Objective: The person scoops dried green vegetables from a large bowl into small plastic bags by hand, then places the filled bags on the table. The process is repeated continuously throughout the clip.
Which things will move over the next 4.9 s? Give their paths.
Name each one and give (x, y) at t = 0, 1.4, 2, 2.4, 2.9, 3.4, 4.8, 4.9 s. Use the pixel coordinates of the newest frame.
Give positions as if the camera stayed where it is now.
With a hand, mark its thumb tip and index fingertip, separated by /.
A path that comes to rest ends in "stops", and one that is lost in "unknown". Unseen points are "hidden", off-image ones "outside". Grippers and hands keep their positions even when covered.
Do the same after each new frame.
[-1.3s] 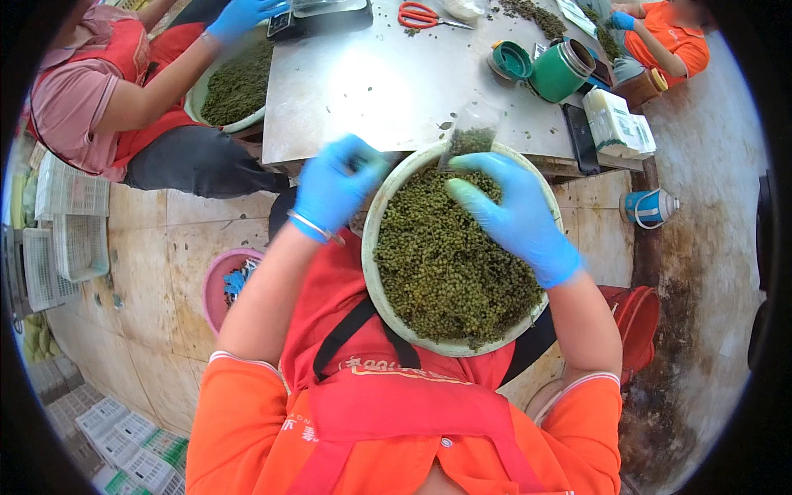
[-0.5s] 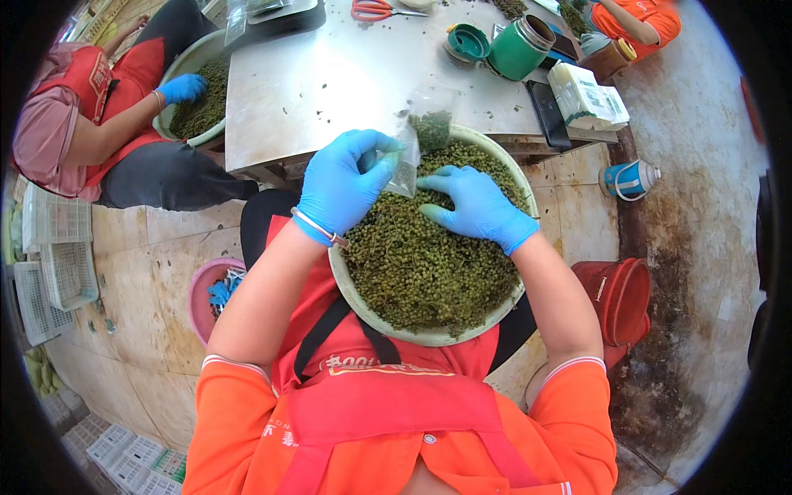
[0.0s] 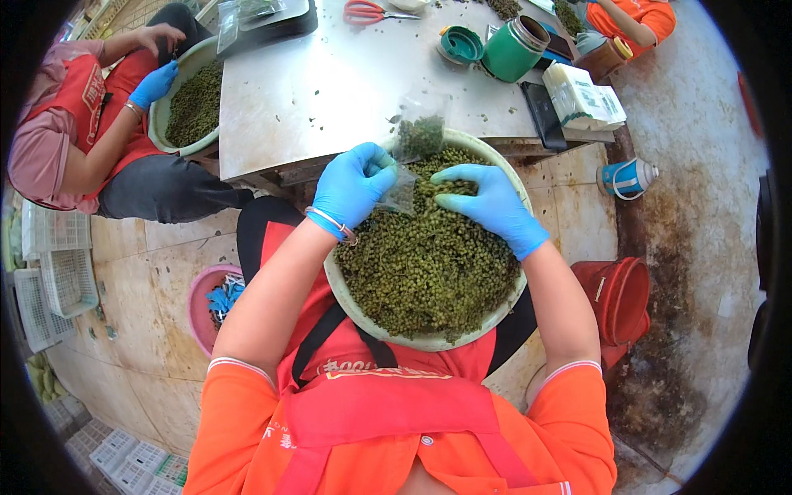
small clear bag of green vegetables: (397, 189) (423, 166) (426, 171) (416, 162) (428, 189) (422, 186) (391, 161) (403, 160)
left hand: (392, 170)/(388, 169) (431, 186)/(431, 182) (455, 207)/(455, 198) (399, 135)/(401, 139) (421, 175)/(419, 174) (429, 177)/(429, 171) (390, 180)/(388, 151) (390, 180)/(389, 152)
right hand: (443, 201)/(436, 181) (463, 208)/(469, 200) (445, 203)/(456, 186) (441, 188)/(445, 151) (471, 187)/(468, 169) (452, 198)/(460, 163) (478, 206)/(476, 183) (475, 205)/(475, 171)

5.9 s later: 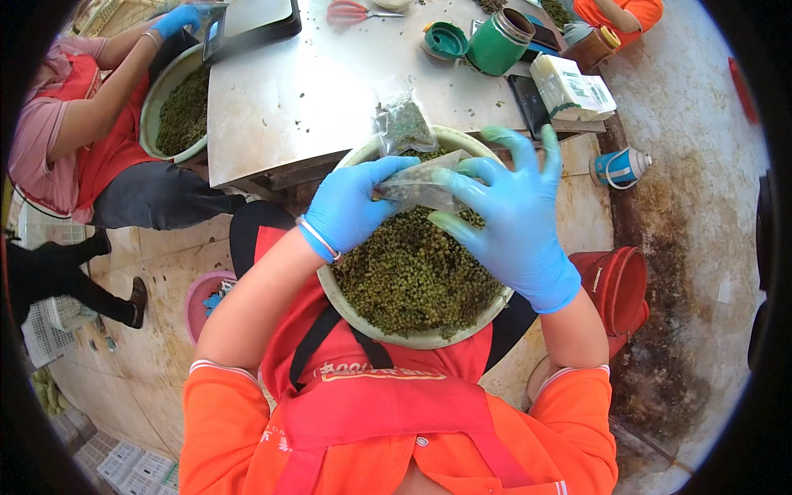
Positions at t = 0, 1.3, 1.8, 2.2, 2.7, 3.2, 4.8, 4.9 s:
small clear bag of green vegetables: (403, 121) (420, 137) (272, 89) (281, 76) stops
small clear bag of green vegetables: (421, 184) (399, 144) (266, 85) (239, 8) stops
stack of printed empty plastic bags: (596, 95) (596, 95) (600, 98) (598, 95) (428, 168) (358, 255) (132, 410) (142, 399)
white binding strip: hidden hidden hidden hidden (430, 171) (350, 237) (214, 329) (206, 352)
left hand: (405, 210)/(416, 161) (389, 121)/(390, 97) (241, 89)/(237, 87) (258, 76)/(231, 86) (389, 158)/(399, 128) (320, 245)/(320, 197) (137, 441)/(125, 425) (138, 428)/(127, 411)
right hand: (441, 211)/(435, 188) (509, 93)/(523, 65) (556, 102)/(579, 89) (575, 101)/(583, 91) (453, 225)/(454, 145) (402, 264)/(396, 205) (232, 335)/(219, 330) (225, 361)/(207, 344)

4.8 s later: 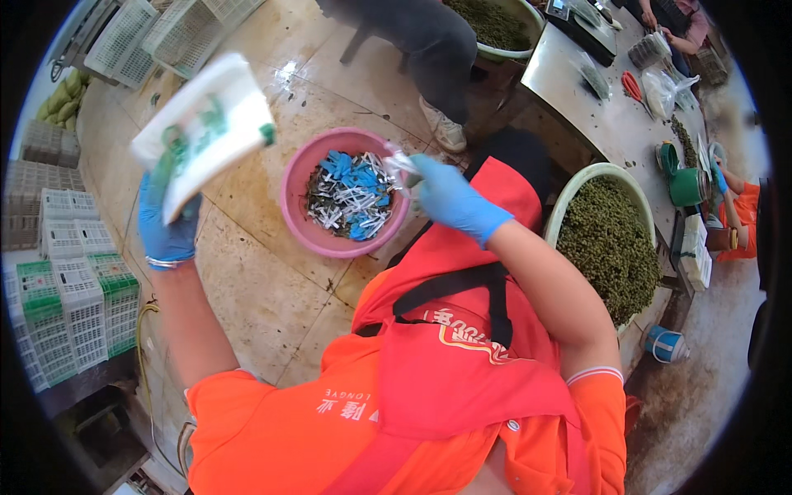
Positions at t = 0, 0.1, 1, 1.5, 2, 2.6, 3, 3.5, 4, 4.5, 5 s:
stack of printed empty plastic bags: (205, 134) (242, 135) (574, 118) (628, 123) (564, 104) (581, 95) stops
white binding strip: (398, 166) (360, 176) hidden hidden hidden hidden hidden hidden hidden hidden hidden
small clear plastic bag: hidden hidden hidden hidden hidden hidden hidden (660, 194) (648, 176) (646, 180) (648, 210)
left hand: (165, 165)/(169, 139) (193, 152)/(196, 129) (518, 118)/(518, 67) (581, 101)/(578, 74) (541, 78)/(537, 55) (574, 131)/(565, 116) (575, 97)/(565, 99) (660, 199)/(673, 203) (652, 162)/(653, 163) (653, 165)/(652, 169) (654, 193)/(649, 192)
right hand: (413, 187)/(400, 172) (375, 201)/(368, 172) (552, 166)/(575, 116) (613, 145)/(616, 118) (605, 140)/(603, 135) (646, 255)/(648, 234) (660, 253)/(661, 232) (653, 222)/(653, 214) (606, 215)/(605, 193) (612, 214)/(614, 201) (679, 255)/(678, 242)

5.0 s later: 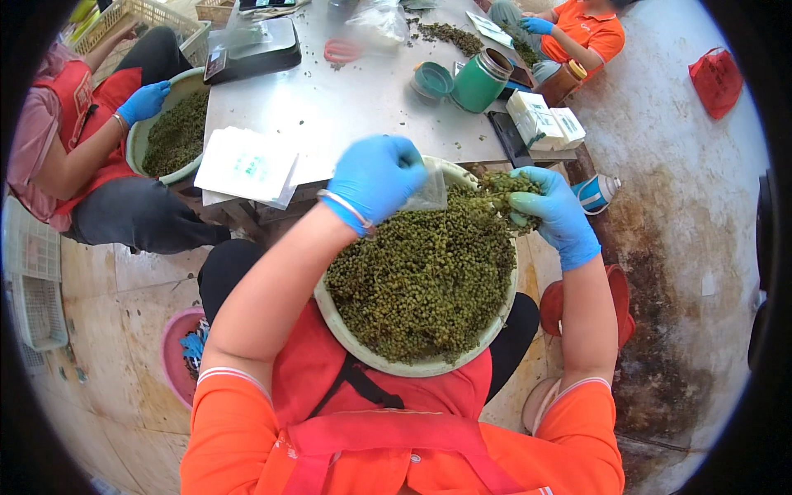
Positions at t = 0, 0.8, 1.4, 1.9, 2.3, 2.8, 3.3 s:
small clear plastic bag: (426, 188) (434, 207) (431, 198) (408, 170) (418, 206) (429, 208) (405, 181)
left hand: (415, 165)/(413, 165) (431, 191)/(433, 179) (429, 187)/(436, 171) (401, 153)/(398, 152) (418, 184)/(413, 183) (425, 185)/(423, 184) (437, 195)/(436, 189)
right hand: (506, 196)/(496, 179) (449, 212)/(449, 186) (440, 201)/(441, 183) (424, 226)/(426, 191) (455, 207)/(452, 191) (439, 213)/(448, 192) (440, 200)/(444, 201)

